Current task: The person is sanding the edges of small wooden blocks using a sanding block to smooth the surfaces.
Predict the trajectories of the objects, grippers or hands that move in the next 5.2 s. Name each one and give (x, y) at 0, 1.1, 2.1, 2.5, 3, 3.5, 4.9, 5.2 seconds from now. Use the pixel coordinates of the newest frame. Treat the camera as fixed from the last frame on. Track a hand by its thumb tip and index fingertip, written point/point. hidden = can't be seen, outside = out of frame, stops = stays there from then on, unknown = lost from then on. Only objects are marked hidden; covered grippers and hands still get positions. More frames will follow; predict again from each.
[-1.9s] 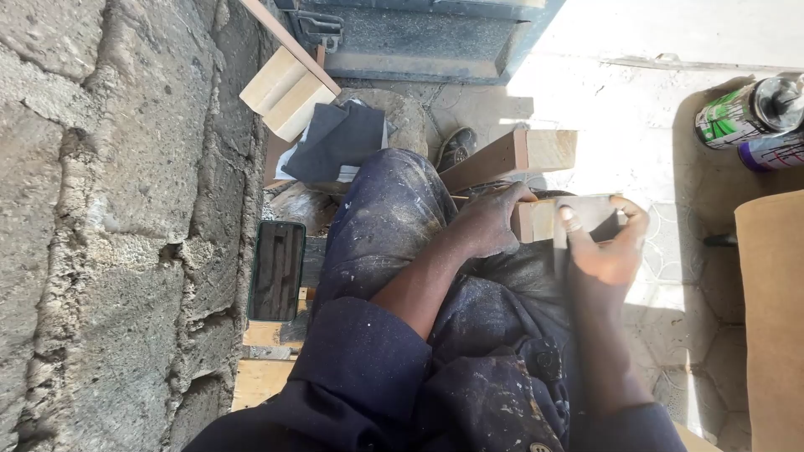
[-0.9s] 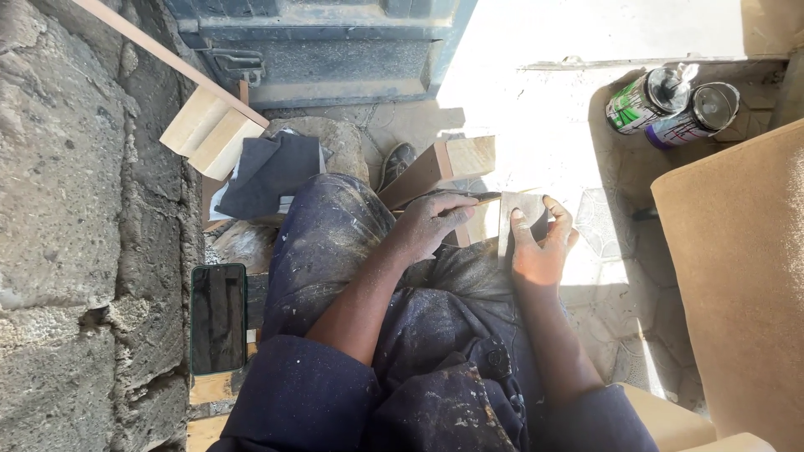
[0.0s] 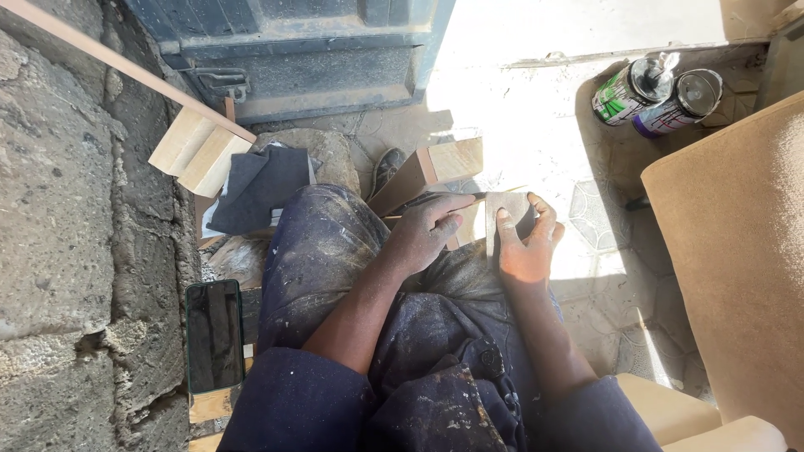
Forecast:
wooden rack with block ends: (474, 221) (467, 221) (469, 222) (460, 221) (451, 222) (465, 221) stops
folded gray sandpaper piece: (507, 211) (495, 209) (502, 210) (486, 215) (471, 224) (504, 212) (492, 220) (485, 226)
left hand: (459, 216)/(473, 202) (461, 224)/(467, 206) (454, 211)/(464, 203) (459, 229)/(458, 208) (454, 260)/(451, 209) (447, 252)/(452, 206) stops
right hand: (502, 213)/(528, 198) (473, 216)/(509, 205) (483, 213)/(512, 204) (458, 232)/(499, 197) (448, 241)/(480, 209) (480, 211)/(532, 189) (468, 219)/(517, 196) (469, 223)/(517, 198)

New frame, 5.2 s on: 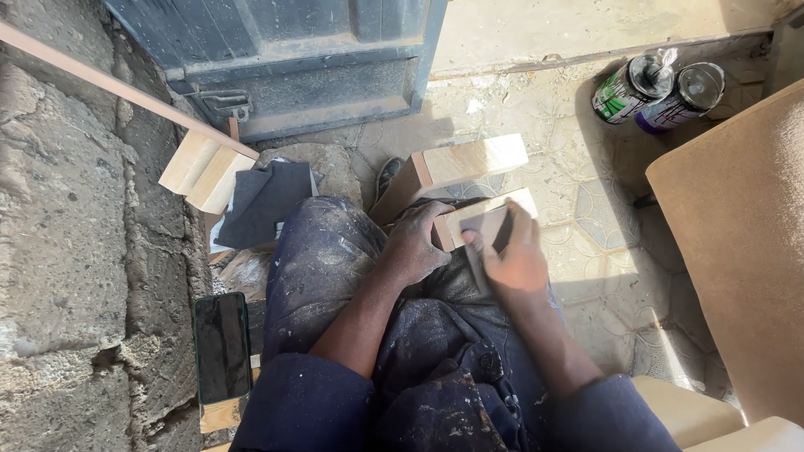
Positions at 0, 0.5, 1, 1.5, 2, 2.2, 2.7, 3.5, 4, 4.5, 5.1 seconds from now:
wooden rack with block ends: (462, 223) (459, 226) (467, 224) (455, 235) (467, 229) (449, 235) (457, 233) (477, 227) (479, 216) (488, 218) (487, 224)
folded gray sandpaper piece: (485, 230) (490, 226) (500, 219) (481, 231) (502, 216) (475, 230) (483, 226) (515, 215) (474, 245) (470, 257) (451, 275)
left hand: (445, 257)/(452, 210) (448, 259)/(452, 210) (446, 257)/(439, 212) (440, 237)/(448, 221) (444, 221)/(441, 219) (434, 213)/(446, 219) (447, 227)/(452, 216) (449, 230)/(457, 220) (453, 225)/(455, 220) (434, 204)/(453, 216) (441, 211)/(450, 218)
right hand: (469, 228)/(517, 201) (465, 228)/(515, 202) (477, 228)/(530, 200) (459, 239)/(502, 204) (485, 223)/(518, 198) (455, 237)/(489, 212) (466, 237)/(499, 208) (499, 223)/(535, 203) (448, 279)/(491, 212) (459, 296)/(468, 243) (450, 315)/(449, 257)

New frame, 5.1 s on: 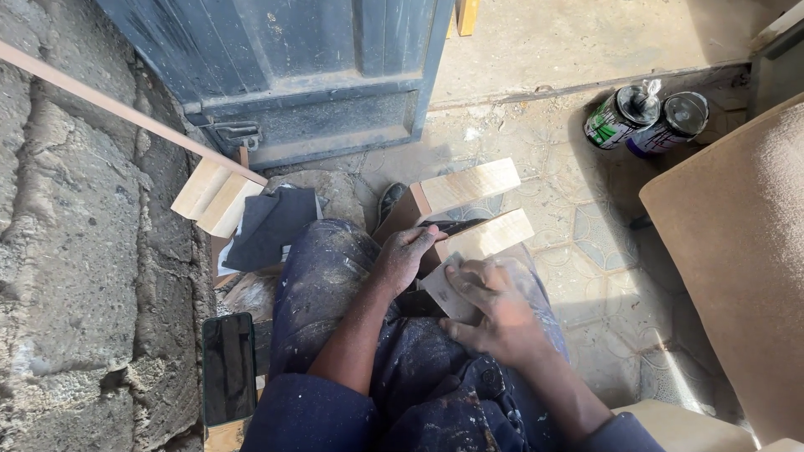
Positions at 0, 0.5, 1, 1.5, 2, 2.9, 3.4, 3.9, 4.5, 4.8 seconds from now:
wooden rack with block ends: (482, 240) (458, 249) (468, 241) (470, 241) (483, 236) (477, 237) (471, 239) (461, 245) stops
folded gray sandpaper piece: (448, 290) (481, 253) (495, 245) (503, 242) (532, 244) (502, 244) (471, 258) (499, 234) (498, 245) (484, 249)
left hand: (437, 229)/(447, 235) (441, 242)/(445, 235) (456, 246)/(465, 229) (458, 267)/(462, 227) (468, 256)/(453, 231) (462, 250)/(469, 227) (442, 220)/(449, 230) (440, 221)/(451, 229) (431, 218)/(448, 231) (431, 218)/(448, 231)
right hand: (448, 330)/(446, 273) (467, 285)/(485, 246) (470, 268)/(504, 231) (486, 256)/(513, 228) (545, 245)/(533, 230) (495, 265)/(506, 230) (473, 289)/(472, 257) (482, 264)/(501, 230) (481, 269)/(470, 272) (482, 268)/(466, 275)

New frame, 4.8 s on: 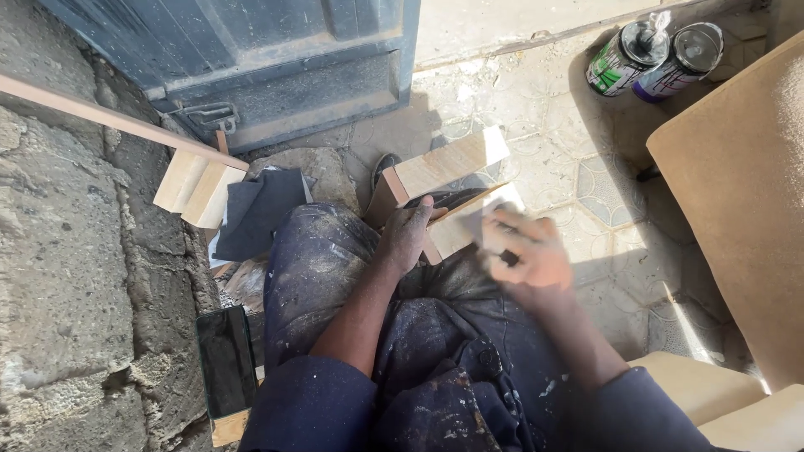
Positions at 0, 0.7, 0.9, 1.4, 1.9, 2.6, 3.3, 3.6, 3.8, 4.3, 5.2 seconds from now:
wooden rack with block ends: (459, 229) (466, 227) (475, 219) (466, 222) (471, 225) (447, 218) (429, 207) (440, 211) stops
folded gray sandpaper piece: (487, 229) (515, 221) (461, 256) (532, 216) (524, 219) (487, 227) (471, 235) (491, 244) (480, 235) (469, 236) (480, 251)
left hand: (430, 199)/(450, 211) (435, 198)/(452, 210) (435, 198)/(450, 210) (458, 231)/(449, 211) (462, 236)/(458, 210) (445, 220)/(436, 200) (358, 191)/(397, 177) (369, 190)/(395, 176) (366, 191)/(392, 183) stops
right hand: (487, 249)/(470, 258) (508, 251)/(503, 243) (449, 288)/(458, 261) (516, 208)/(557, 200) (503, 212)/(543, 192) (470, 213)/(495, 195) (454, 211)/(491, 194) (470, 231)/(499, 216) (459, 221)/(497, 208) (452, 219)/(485, 216) (457, 240)/(495, 233)

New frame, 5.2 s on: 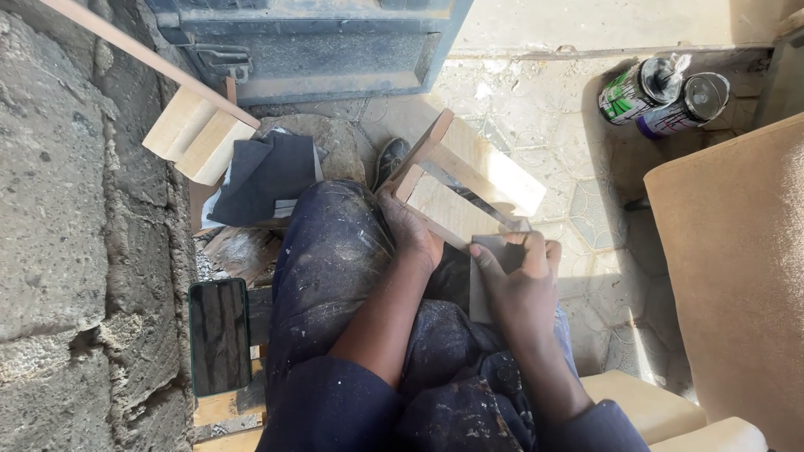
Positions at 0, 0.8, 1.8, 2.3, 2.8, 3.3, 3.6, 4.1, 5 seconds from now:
folded gray sandpaper piece: (491, 262) (474, 224) (476, 215) (470, 214) (473, 219) (496, 249) (493, 245) (483, 229) (510, 245)
right hand: (470, 247)/(508, 245) (463, 199)/(501, 196) (466, 187)/(504, 182) (458, 188)/(498, 184) (464, 189)/(504, 186) (482, 224)/(523, 224) (481, 223)/(519, 220) (476, 200)/(511, 198) (503, 222)/(540, 221)

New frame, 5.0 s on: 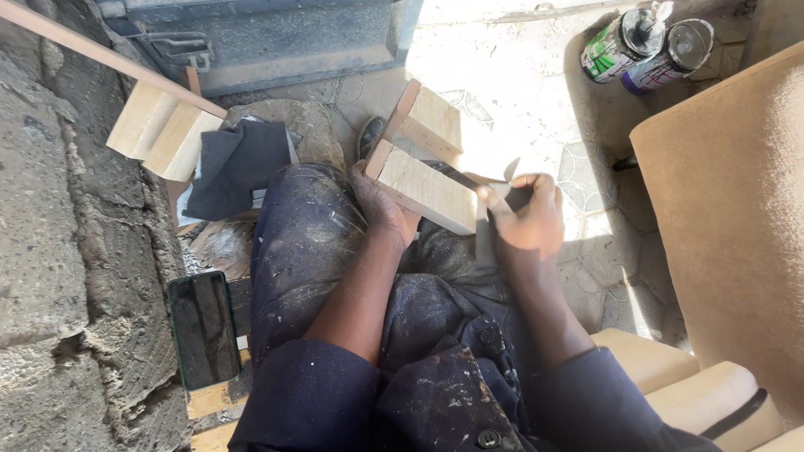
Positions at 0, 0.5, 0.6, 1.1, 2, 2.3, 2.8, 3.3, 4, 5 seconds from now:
folded gray sandpaper piece: (489, 213) (490, 226) (483, 199) (478, 207) (482, 245) (480, 226) (471, 209) (469, 204) (468, 219) (465, 210)
right hand: (480, 190)/(517, 186) (477, 202)/(516, 197) (471, 178)/(510, 172) (464, 183)/(504, 178) (468, 213)/(507, 215) (468, 202)/(507, 205) (459, 178)/(497, 176) (460, 173)/(496, 171) (457, 190)/(495, 186) (457, 178)/(492, 177)

